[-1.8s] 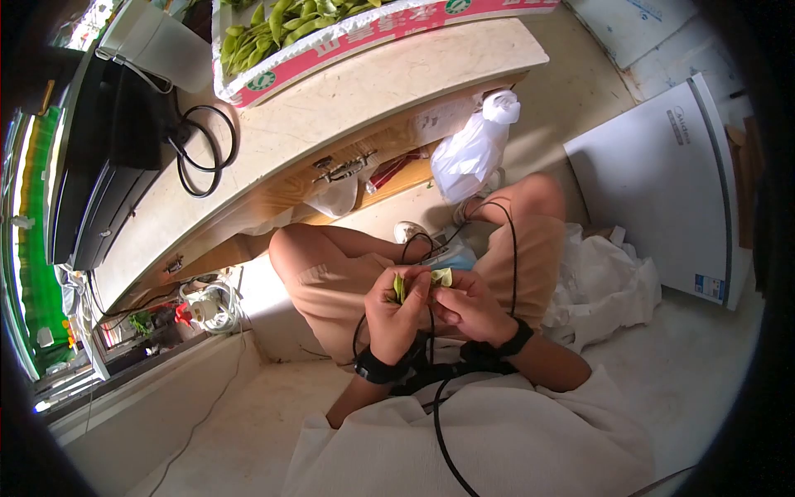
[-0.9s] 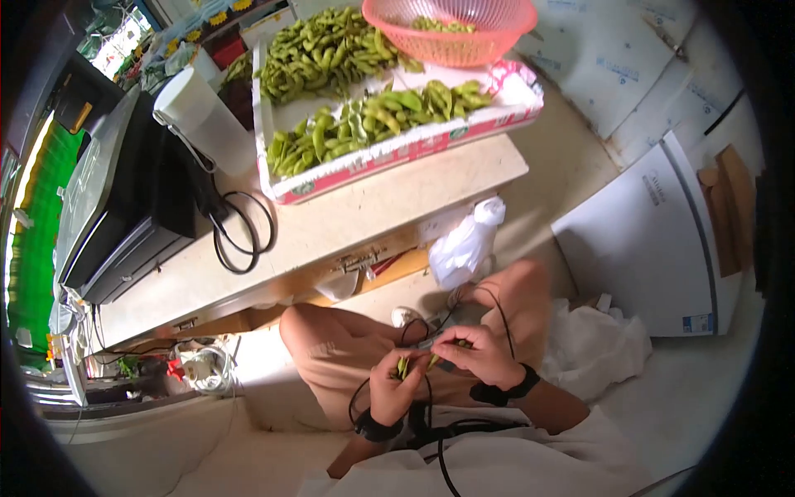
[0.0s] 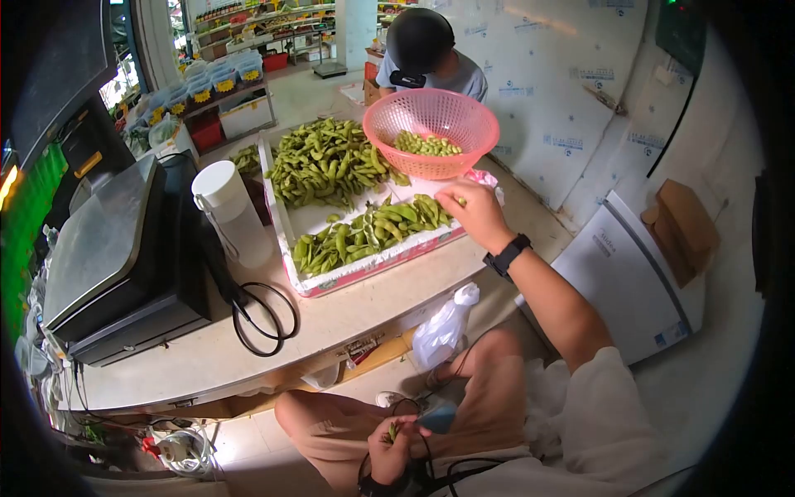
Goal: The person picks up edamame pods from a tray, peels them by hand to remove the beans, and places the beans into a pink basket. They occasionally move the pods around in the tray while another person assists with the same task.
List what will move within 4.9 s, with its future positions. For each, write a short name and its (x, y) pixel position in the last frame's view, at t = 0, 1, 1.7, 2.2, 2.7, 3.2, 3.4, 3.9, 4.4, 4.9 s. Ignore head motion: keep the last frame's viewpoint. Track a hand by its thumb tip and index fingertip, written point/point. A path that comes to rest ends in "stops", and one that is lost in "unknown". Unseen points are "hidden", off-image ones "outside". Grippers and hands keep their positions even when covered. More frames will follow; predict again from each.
long green edamame pod: (393, 432) (371, 429) (431, 432) (487, 429) (474, 416) (458, 417) (460, 415) stops
left hand: (409, 425)/(414, 419) (386, 422)/(389, 414) (445, 435)/(432, 407) (494, 437)/(490, 410) (464, 432)/(463, 426) (460, 429)/(456, 427) (460, 429)/(457, 429) (460, 429)/(458, 432) (463, 429)/(459, 430) (468, 434)/(462, 428)
right hand: (442, 197)/(445, 193) (438, 69)/(430, 88) (448, 441)/(442, 430) (497, 428)/(486, 426) (492, 420)/(480, 415) (475, 428)/(468, 426) stops

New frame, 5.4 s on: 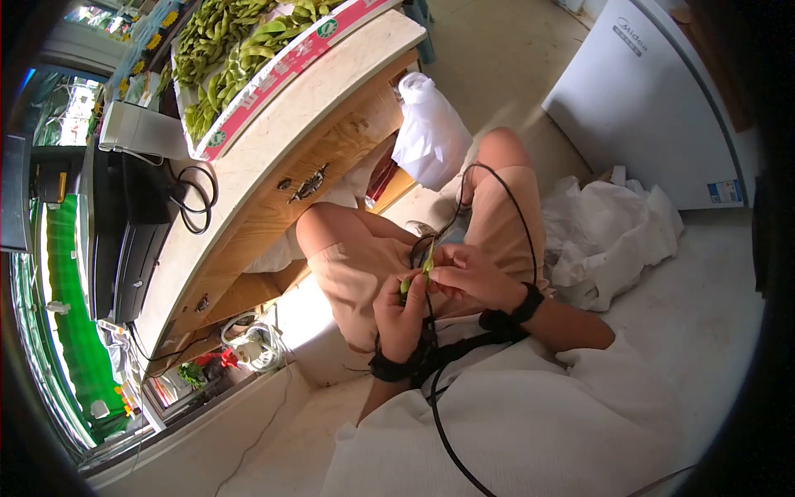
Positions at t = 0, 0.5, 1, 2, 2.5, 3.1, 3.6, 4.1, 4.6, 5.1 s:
long green edamame pod: (429, 261) (435, 264) (429, 262) (435, 260) (428, 259) (431, 262) (365, 248) (184, 100) hidden hidden
green edamame pod: (405, 286) (423, 296) (416, 294) (417, 297) (409, 290) (401, 286) (337, 275) (178, 121) (335, 191) (392, 261)
left hand: (418, 278)/(425, 272) (432, 285)/(427, 275) (423, 287)/(417, 276) (431, 287)/(424, 276) (418, 285)/(411, 271) (413, 280)/(416, 270) (346, 264)/(348, 255) (187, 105)/(191, 104) (344, 191)/(341, 172) (408, 269)/(395, 228)
right hand: (434, 272)/(433, 274) (438, 270)/(437, 280) (441, 270)/(431, 273) (437, 277)/(435, 277) (433, 278)/(425, 282) (421, 280)/(417, 289) (432, 274)/(427, 286) (437, 257)/(426, 273) (427, 242)/(421, 231) (398, 256)/(399, 253)

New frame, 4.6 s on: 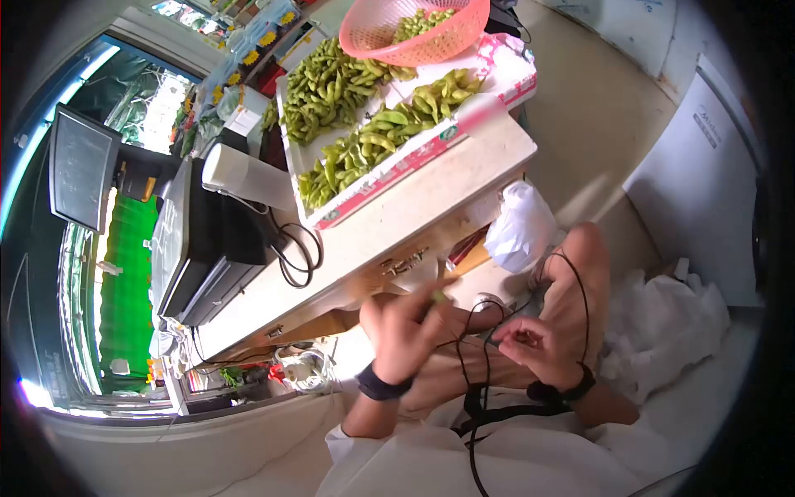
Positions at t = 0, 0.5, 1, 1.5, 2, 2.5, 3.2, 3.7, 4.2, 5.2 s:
green edamame pod: (439, 298) (468, 353) (468, 326) (472, 329) (478, 332) (477, 330) (476, 331) (480, 348) (474, 335) (487, 336)
left hand: (446, 302)/(446, 281) (480, 361)/(476, 324) (460, 340)/(465, 330) (467, 343)/(468, 339) (469, 342)/(469, 342) (474, 338)/(469, 333) (470, 337)/(473, 341) (471, 339)/(483, 348) (460, 336)/(464, 339) (469, 345)/(469, 345)
right hand: (501, 348)/(498, 338) (475, 353)/(476, 349) (480, 328)/(473, 319) (481, 331)/(478, 326) (485, 329)/(485, 330) (484, 336)/(488, 332) (482, 335)/(480, 317) (482, 344)/(485, 340) (510, 316)/(498, 330) (482, 345)/(486, 345)

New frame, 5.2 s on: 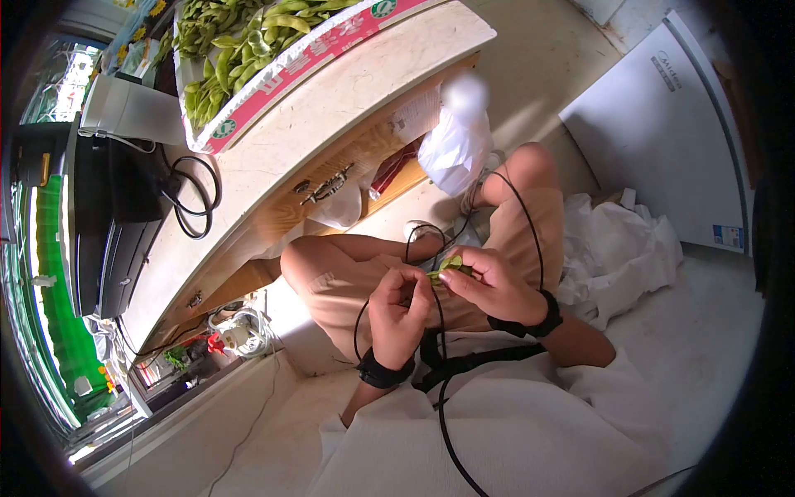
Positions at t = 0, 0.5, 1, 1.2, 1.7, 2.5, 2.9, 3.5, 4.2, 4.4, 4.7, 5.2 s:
green edamame pod: (447, 266) (456, 263) (236, 131) (180, 76) hidden hidden hidden hidden hidden hidden hidden hidden
handful of shelled edamame beans: (467, 270) hidden hidden hidden (476, 272) (479, 256) (479, 260) (484, 250) (479, 254) (474, 255) (474, 248) hidden
left hand: (426, 280)/(425, 280) (438, 283)/(430, 279) (226, 178)/(222, 181) (172, 105)/(175, 112) (389, 243)/(402, 218) (434, 274)/(433, 263) (438, 274)/(440, 269) (457, 275)/(448, 250) (434, 256)/(442, 255) (429, 253)/(437, 251) (437, 261)/(436, 253) (439, 263)/(434, 255)
right hand: (444, 279)/(447, 278) (448, 277)/(443, 274) (448, 268)/(445, 283) (447, 277)/(444, 295) (447, 282)/(440, 288) (454, 267)/(452, 260) (454, 268)/(455, 268) (463, 259)/(469, 258) (453, 261)/(460, 262) (450, 262)/(454, 259) (447, 259)/(451, 259) (461, 250)/(456, 252)

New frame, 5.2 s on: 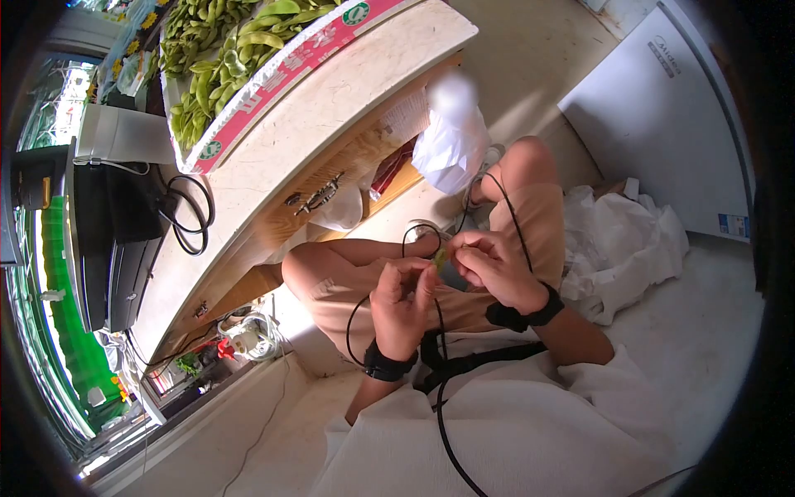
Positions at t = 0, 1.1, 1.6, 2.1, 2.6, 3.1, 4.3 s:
small green edamame pod: (441, 258) (426, 270) (162, 127) hidden hidden hidden hidden
handful of shelled edamame beans: hidden (467, 260) (445, 200) (431, 93) outside hidden hidden
left hand: (431, 270)/(426, 263) (412, 274)/(393, 267) (158, 146)/(155, 131) (188, 209)/(192, 193) (354, 329)/(358, 310) (326, 313)/(330, 299) (313, 302)/(315, 289)
right hand: (453, 257)/(449, 259) (433, 260)/(427, 257) (444, 160)/(438, 192) (431, 52)/(401, 65) unknown

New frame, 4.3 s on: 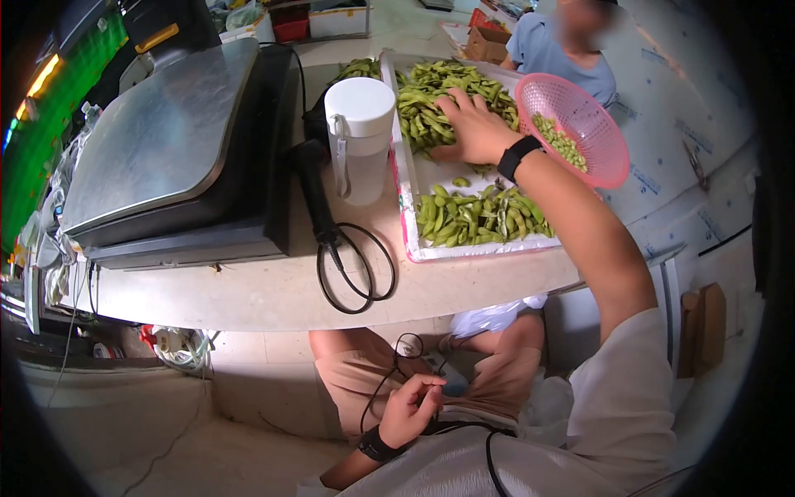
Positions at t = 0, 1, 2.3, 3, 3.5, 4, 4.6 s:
handful of green edamame pods: (457, 106) (471, 98) (518, 62) (605, 286) (514, 420) (501, 424) (498, 411)
left hand: (437, 392)/(442, 383) (429, 392)/(434, 385) (435, 392)/(441, 386) (482, 408)/(485, 375) (492, 410)/(526, 402) (482, 408)/(511, 389) (498, 408)/(512, 406)
right hand: (449, 153)/(440, 104) (469, 117)/(464, 89) (496, 66)/(501, 65) (603, 270)/(600, 251) (508, 428)/(506, 413) (500, 427)/(505, 414) (500, 424)/(509, 418)

